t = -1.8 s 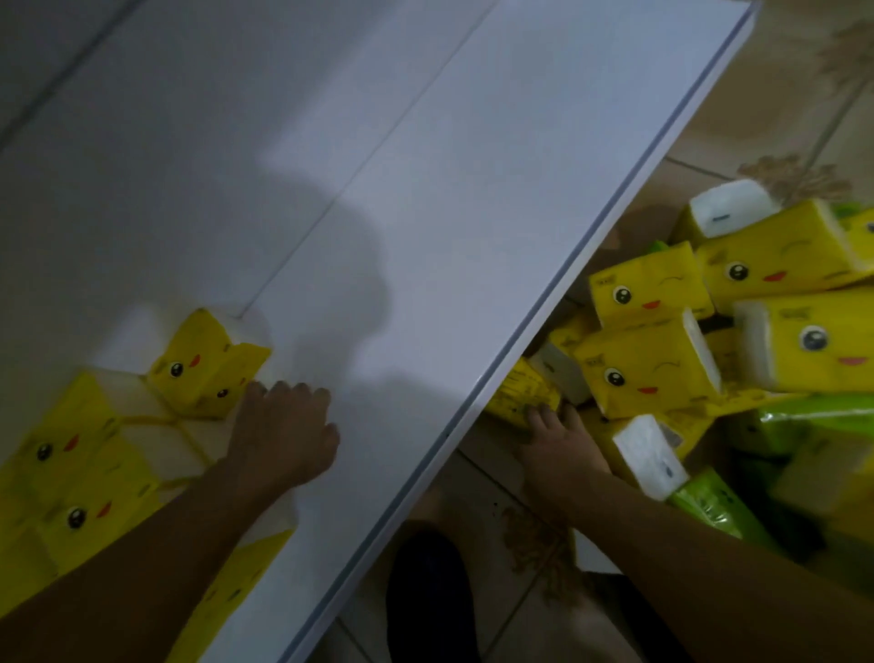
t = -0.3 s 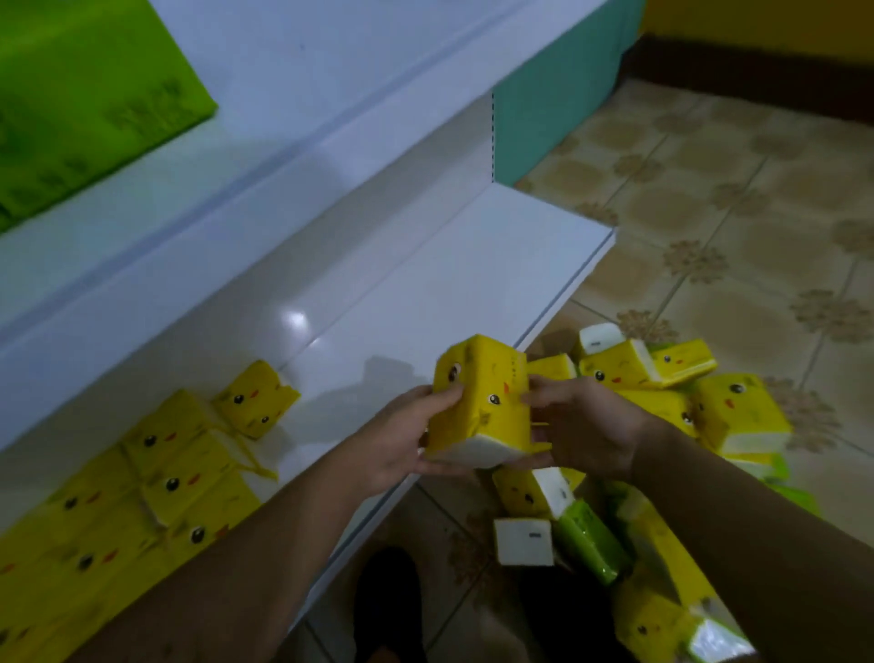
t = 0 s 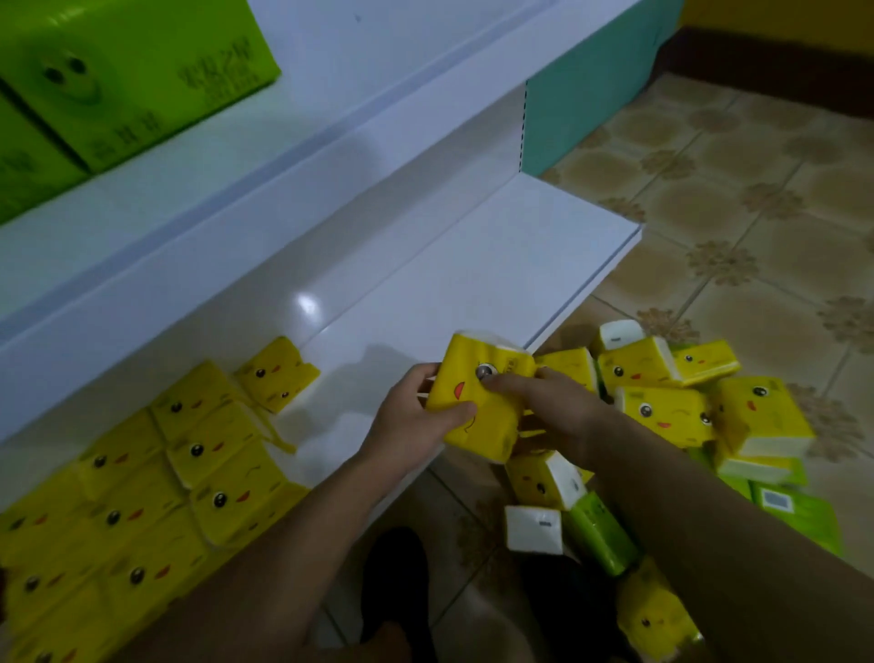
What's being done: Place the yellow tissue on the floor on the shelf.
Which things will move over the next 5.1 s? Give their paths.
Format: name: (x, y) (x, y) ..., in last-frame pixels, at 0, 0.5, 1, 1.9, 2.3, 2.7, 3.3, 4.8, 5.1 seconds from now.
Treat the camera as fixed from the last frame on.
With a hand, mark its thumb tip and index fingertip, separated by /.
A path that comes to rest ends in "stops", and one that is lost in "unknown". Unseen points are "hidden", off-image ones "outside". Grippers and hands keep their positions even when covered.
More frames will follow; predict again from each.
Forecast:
yellow tissue pack: (479, 396) (483, 451) (314, 393) (298, 401) stops
yellow tissue pack: (534, 393) (534, 393) (534, 393) (534, 393) (534, 412) (490, 389) (344, 434) (326, 440) (326, 440)
yellow tissue pack: (545, 480) (545, 480) (545, 480) (545, 480) (545, 480) (545, 480) (545, 480) (498, 421) (471, 387)
left hand: (475, 402)/(456, 368) (452, 462)/(483, 369) (354, 430)/(361, 372) (462, 401)/(454, 377) (499, 423)/(495, 409) (492, 426)/(476, 347) (354, 466)/(367, 398) (444, 425)/(435, 404) (436, 378)/(436, 404)
right hand: (474, 381)/(489, 384) (465, 415)/(452, 395) (442, 392)/(450, 383) (544, 427)/(559, 415) (572, 422)/(576, 411) (506, 386)/(510, 393) (459, 401)/(471, 412) (519, 414)/(532, 423) (494, 387)/(506, 342)

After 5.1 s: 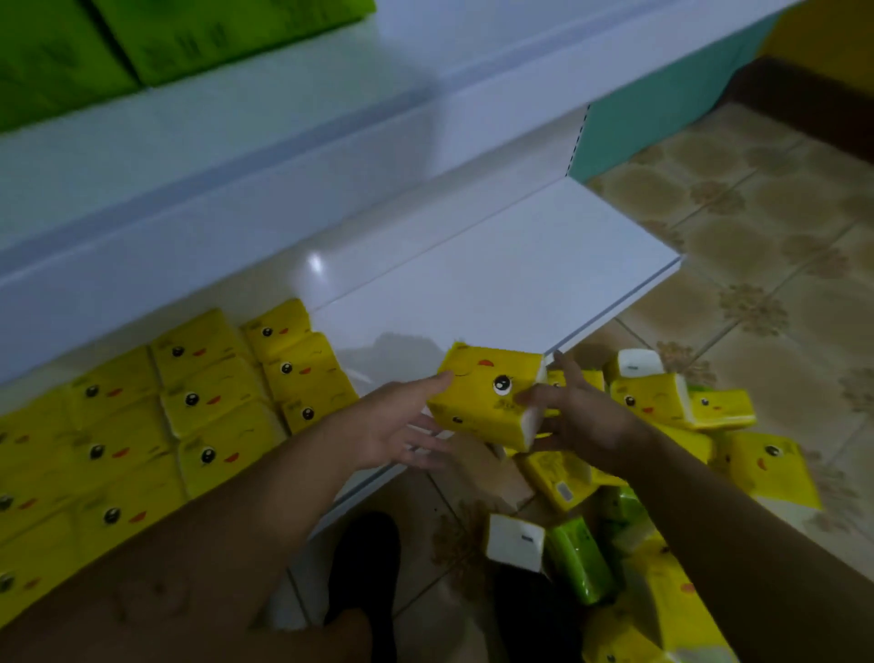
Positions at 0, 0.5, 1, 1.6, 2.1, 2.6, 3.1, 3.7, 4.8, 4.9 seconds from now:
yellow tissue pack: (489, 394) (442, 411) (349, 340) (283, 308) (271, 310) stops
yellow tissue pack: (515, 541) (515, 541) (515, 541) (515, 541) (515, 541) (508, 535) (522, 455) (438, 450) (299, 357) (300, 358)
left hand: (456, 378)/(449, 403) (437, 402)/(404, 378) (366, 377)/(319, 307) (304, 363)/(305, 325) (360, 357)/(366, 312) (324, 360)/(316, 323) (432, 407)/(423, 364) (426, 448)/(427, 369) (300, 373)/(339, 339) (301, 374)/(336, 343)
right hand: (513, 399)/(532, 353) (447, 389)/(471, 367) (389, 341)/(389, 343) (449, 379)/(434, 388) (525, 492)/(527, 484) (515, 542)/(520, 499) (543, 455)/(549, 463) (440, 456)/(442, 431) (408, 443)/(417, 432) (415, 448)/(424, 437)

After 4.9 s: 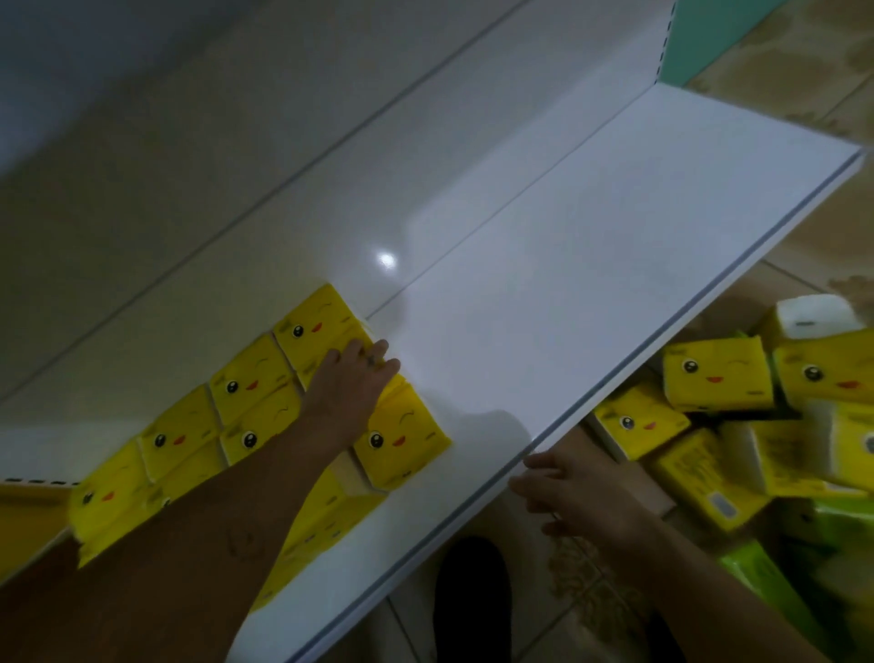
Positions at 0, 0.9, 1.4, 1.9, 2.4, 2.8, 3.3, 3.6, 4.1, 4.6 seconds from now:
yellow tissue pack: (639, 418) (639, 418) (645, 414) (654, 450) (470, 430) (387, 413) (381, 424) stops
yellow tissue pack: hidden hidden hidden (636, 394) (636, 394) (636, 394) (636, 394) (636, 394) (642, 393) (655, 412)
left hand: (360, 394)/(394, 352) (582, 454)/(577, 434) (568, 450)/(568, 441) (636, 448)/(556, 396) (504, 453)/(449, 399) (411, 456)/(423, 375) (458, 431)/(449, 384) (508, 474)/(518, 422) (442, 471)/(448, 402) (490, 453)/(496, 398)
right hand: (509, 482)/(519, 462) (621, 438)/(621, 470) (630, 457)/(623, 457) (644, 488)/(648, 512) (487, 466)/(490, 484) (545, 458)/(540, 473) (624, 431)/(629, 416) (623, 439)/(634, 415) (638, 416)/(662, 388) (646, 412)/(700, 413)

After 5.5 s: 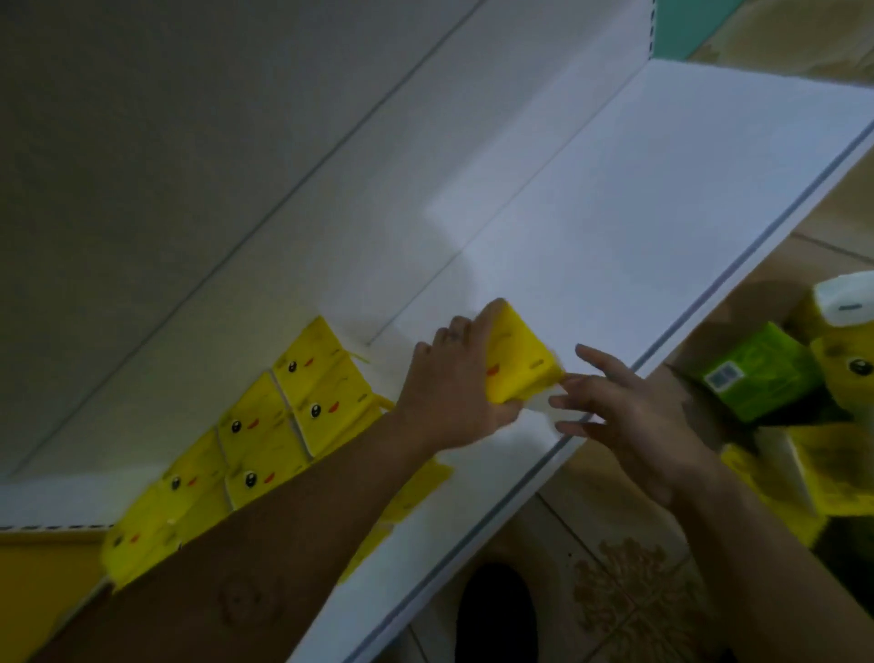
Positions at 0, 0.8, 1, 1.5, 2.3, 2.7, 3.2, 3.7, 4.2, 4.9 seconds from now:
yellow tissue pack: (511, 355) (391, 323) stops
yellow tissue pack: (772, 492) (772, 492) (772, 492) (735, 490) (680, 485) (673, 483) (580, 477) (555, 525) (433, 353) (437, 363)
yellow tissue pack: outside outside outside outside outside outside outside outside outside (659, 542)
left hand: (523, 397)/(492, 292) (456, 353)/(445, 323) (535, 372)/(525, 346) (665, 483)/(651, 455) (631, 510)/(628, 477) (633, 472)/(606, 440) (581, 505)/(550, 429) (493, 526)/(602, 420) (455, 401)/(474, 337) (460, 400)/(456, 353)
right hand: (564, 382)/(563, 348) (573, 391)/(570, 380) (663, 422)/(671, 402) (703, 531)/(735, 451) (681, 527)/(720, 458) (677, 531)/(651, 494) (596, 438)/(562, 410) (547, 449)/(542, 462) (650, 404)/(629, 407) (648, 578)/(685, 518)

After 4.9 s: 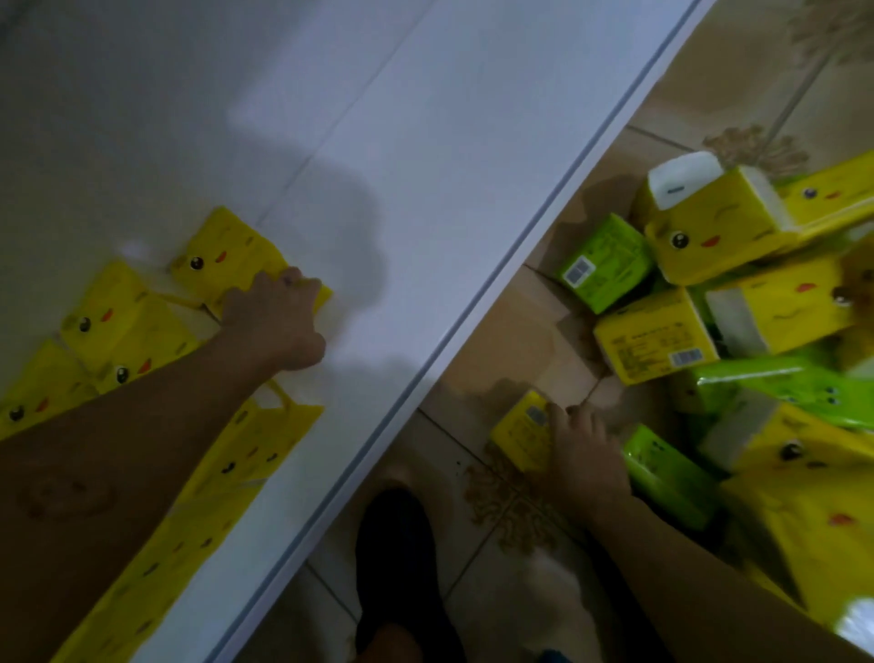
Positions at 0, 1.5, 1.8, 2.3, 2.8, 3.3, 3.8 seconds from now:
yellow tissue pack: (277, 290) (255, 289) stops
yellow tissue pack: (530, 432) (373, 369) (321, 330) (303, 334) (309, 341) stops
yellow tissue pack: (655, 336) (655, 336) (655, 336) (655, 336) (651, 336) (615, 312) (409, 373)
left hand: (318, 330)/(308, 279) (410, 378)/(314, 279) (345, 373)/(310, 279) (380, 365)/(375, 331) (519, 375)/(510, 349) (483, 374)/(468, 367) (420, 349)/(406, 278)
right hand: (521, 466)/(551, 406) (383, 419)/(367, 395) (416, 396)/(411, 377) (520, 355)/(509, 356) (667, 338)/(697, 319) (681, 340)/(671, 324) (443, 300)/(429, 295)

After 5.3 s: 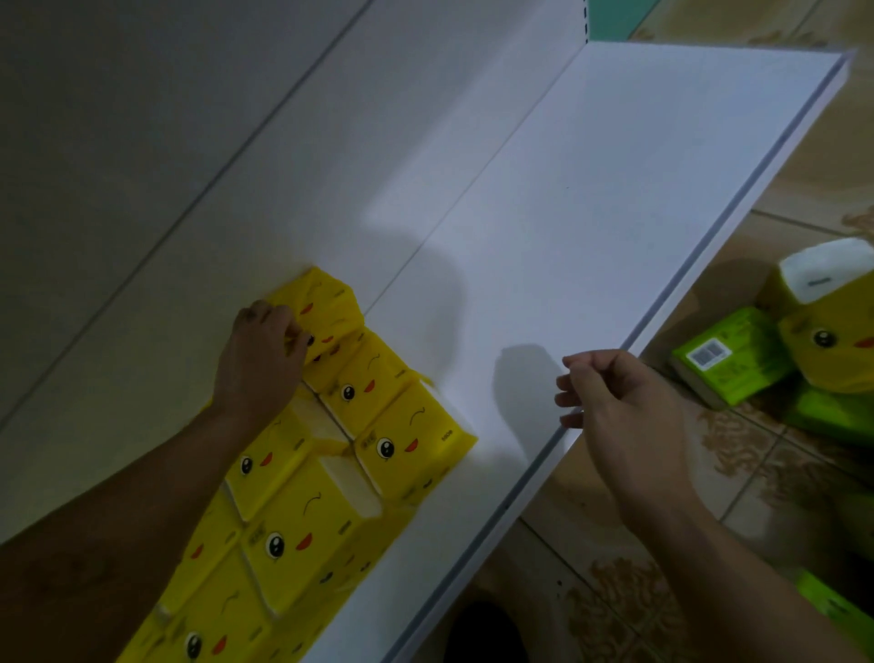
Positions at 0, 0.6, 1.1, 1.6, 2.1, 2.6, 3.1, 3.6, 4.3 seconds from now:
yellow tissue pack: (311, 312) (309, 323) (304, 335) (304, 335) (304, 335) (304, 335) (304, 335) hidden hidden
yellow tissue pack: (833, 335) (833, 335) outside (855, 334) (471, 360) (356, 369) (351, 380) hidden hidden
left hand: (301, 337)/(289, 337) (350, 364)/(345, 319) (698, 399)/(670, 351) (680, 467)/(641, 389) (498, 416)/(466, 271) (390, 401)/(394, 331) (582, 390)/(561, 321) (773, 453)/(737, 387) (750, 474)/(704, 408)
right hand: (581, 361)/(563, 365) (568, 389)/(564, 389) (866, 331)/outside (854, 315)/outside (499, 355)/(529, 345) (575, 320)/(592, 317) outside outside outside

